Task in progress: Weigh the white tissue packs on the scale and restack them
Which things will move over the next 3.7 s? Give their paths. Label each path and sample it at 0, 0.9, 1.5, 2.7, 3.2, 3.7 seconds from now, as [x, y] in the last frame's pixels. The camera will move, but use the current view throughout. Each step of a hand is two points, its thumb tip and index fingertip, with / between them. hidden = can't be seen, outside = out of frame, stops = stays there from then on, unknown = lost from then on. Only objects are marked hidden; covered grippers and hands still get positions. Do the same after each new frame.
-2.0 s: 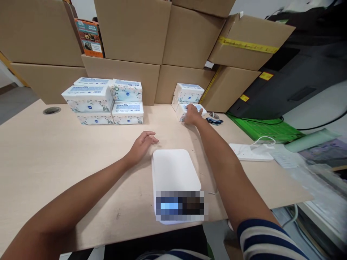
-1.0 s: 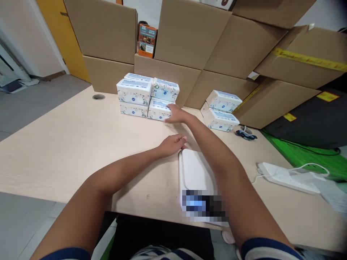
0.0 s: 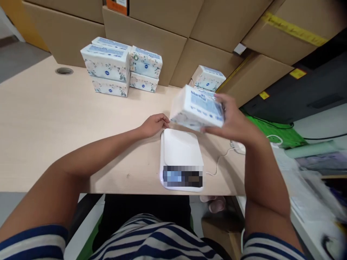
white tissue pack: [197, 109] [193, 139] stops
left hand: [161, 124]/[168, 124] [160, 124]/[167, 123] [169, 123]/[166, 124] [177, 125]/[167, 125] [175, 121]/[167, 124] [172, 119]/[165, 123]
right hand: [195, 123]/[203, 88] [205, 157]/[198, 124] [238, 126]/[243, 104] unknown

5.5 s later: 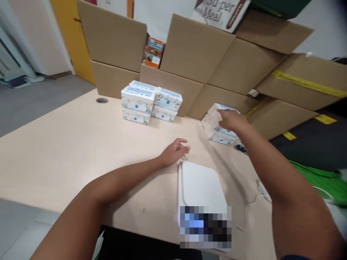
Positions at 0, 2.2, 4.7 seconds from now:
white tissue pack: [223, 118] [251, 142] [251, 142]
white tissue pack: [168, 100] [228, 176] [251, 184]
left hand: [190, 148]/[186, 144] [194, 145]/[190, 144] [196, 156]/[188, 149]
right hand: [204, 119]/[205, 107] [223, 198]/[223, 163] [263, 213]/[264, 181]

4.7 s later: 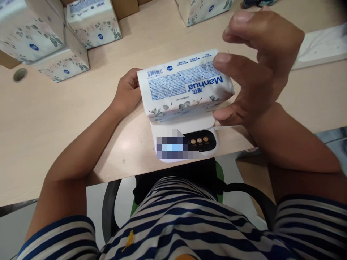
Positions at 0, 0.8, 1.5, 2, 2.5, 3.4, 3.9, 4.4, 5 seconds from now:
white tissue pack: [184, 87] [182, 89] [182, 91] [180, 90] [180, 90] [205, 40] [213, 10] outside [198, 14]
left hand: [156, 80]/[146, 76] [150, 65]/[146, 82] [126, 49]/[145, 79] [127, 51]/[145, 77] [124, 48]/[145, 77] [127, 55]/[143, 77] [125, 58]/[144, 78] [126, 59]/[144, 78] [130, 65]/[144, 79]
right hand: [230, 118]/[220, 59] [223, 113]/[208, 67] [244, 81]/[188, 48] [302, 43]/[201, 32] [242, 81]/[193, 27] [218, 48]/[231, 1] [196, 42]/[200, 16] [188, 35]/[197, 10] outside

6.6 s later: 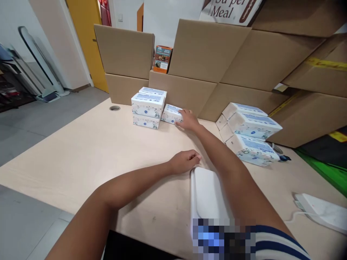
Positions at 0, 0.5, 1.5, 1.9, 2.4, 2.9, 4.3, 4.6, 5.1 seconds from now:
white tissue pack: [173, 115] [173, 116] [216, 145] [236, 175] [232, 188] [233, 192] stops
left hand: [200, 158]/[200, 162] [203, 161]/[199, 163] [189, 143]/[186, 138] [195, 149]/[197, 153] [197, 160]/[198, 162] [201, 165]/[200, 163] stops
right hand: [175, 123]/[177, 112] [175, 125]/[178, 114] [218, 156]/[232, 142] [243, 193]/[260, 175] [242, 208]/[251, 183] [244, 214]/[252, 185] [244, 219]/[255, 189] [244, 218]/[255, 188] [267, 236]/[260, 187]

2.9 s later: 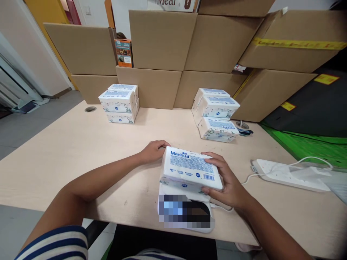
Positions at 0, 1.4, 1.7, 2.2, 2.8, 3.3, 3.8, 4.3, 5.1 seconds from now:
left hand: [170, 153]/[171, 151] [170, 153]/[172, 151] [171, 154]/[172, 152] [170, 154]/[171, 151] [171, 143]/[171, 152] [158, 136]/[168, 140] [162, 143]/[163, 142] [164, 142]/[172, 142] [165, 144]/[187, 148]
right hand: [200, 187]/[203, 162] [201, 191]/[203, 164] [201, 189]/[204, 163] [211, 199]/[208, 162] [241, 193]/[232, 156] [250, 158]/[224, 147] [235, 159]/[212, 147] [233, 161]/[206, 148] [232, 161]/[207, 147]

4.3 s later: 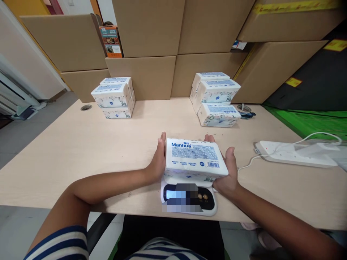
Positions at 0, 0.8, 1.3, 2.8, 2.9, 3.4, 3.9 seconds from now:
white tissue pack: [195, 160] [195, 160] [195, 160] [195, 160] [199, 155] [196, 151] [197, 151]
left hand: [161, 133]/[170, 132] [162, 134]/[185, 137] [163, 134]/[183, 135] [164, 143]/[174, 125] [165, 148]/[177, 128] [164, 145]/[176, 128] [156, 132]/[165, 120]
right hand: [233, 144]/[206, 134] [232, 144]/[206, 134] [231, 143]/[205, 135] [208, 173]/[201, 138] [204, 175]/[203, 143] [207, 170]/[208, 150] [231, 178]/[239, 130]

